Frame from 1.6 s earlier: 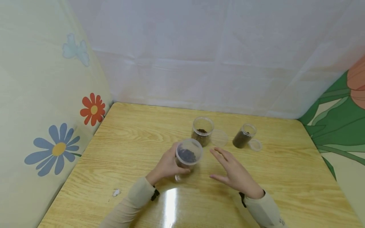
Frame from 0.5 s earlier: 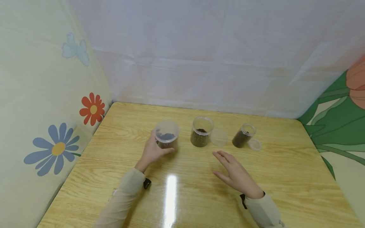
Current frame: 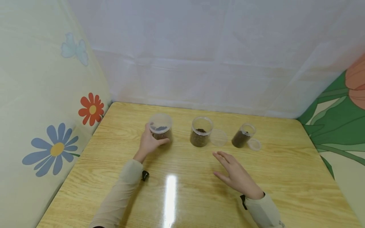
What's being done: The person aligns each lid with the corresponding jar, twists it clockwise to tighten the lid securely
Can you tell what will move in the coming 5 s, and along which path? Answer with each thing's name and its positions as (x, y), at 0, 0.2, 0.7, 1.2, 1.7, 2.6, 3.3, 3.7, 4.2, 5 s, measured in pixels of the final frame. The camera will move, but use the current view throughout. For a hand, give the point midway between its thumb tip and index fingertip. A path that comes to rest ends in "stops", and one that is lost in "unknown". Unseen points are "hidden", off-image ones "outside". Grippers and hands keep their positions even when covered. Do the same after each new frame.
left hand: (161, 131) (160, 129) (158, 127) (159, 129) (157, 129) (154, 138) (168, 149) (174, 152) (178, 151) (188, 136)
right hand: (216, 165) (216, 165) (217, 165) (218, 165) (217, 165) (218, 166) (221, 162) (225, 166) (224, 163) (225, 162)

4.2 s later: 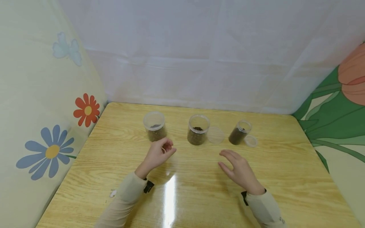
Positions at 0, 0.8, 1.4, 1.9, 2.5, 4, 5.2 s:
left hand: (176, 149) (185, 135) (194, 128) (198, 127) unknown
right hand: (222, 160) (222, 159) (222, 158) (223, 157) (219, 148) (212, 135) (211, 137)

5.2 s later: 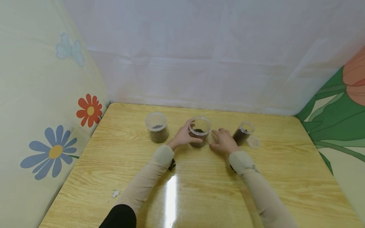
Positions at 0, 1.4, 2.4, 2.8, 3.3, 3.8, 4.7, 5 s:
wide clear jar of dark beans: (199, 132) (196, 143) (195, 155) (195, 159) (195, 161) (196, 161) (199, 161) (200, 161)
large translucent round lid: (215, 138) (218, 153) (219, 165) (218, 168) (220, 169) (222, 169) (231, 162) (230, 160)
left hand: (200, 130) (198, 143) (197, 156) (196, 160) (197, 162) (196, 164) (198, 164) (199, 165)
right hand: (213, 138) (217, 152) (218, 165) (217, 168) (219, 168) (221, 168) (229, 162) (228, 160)

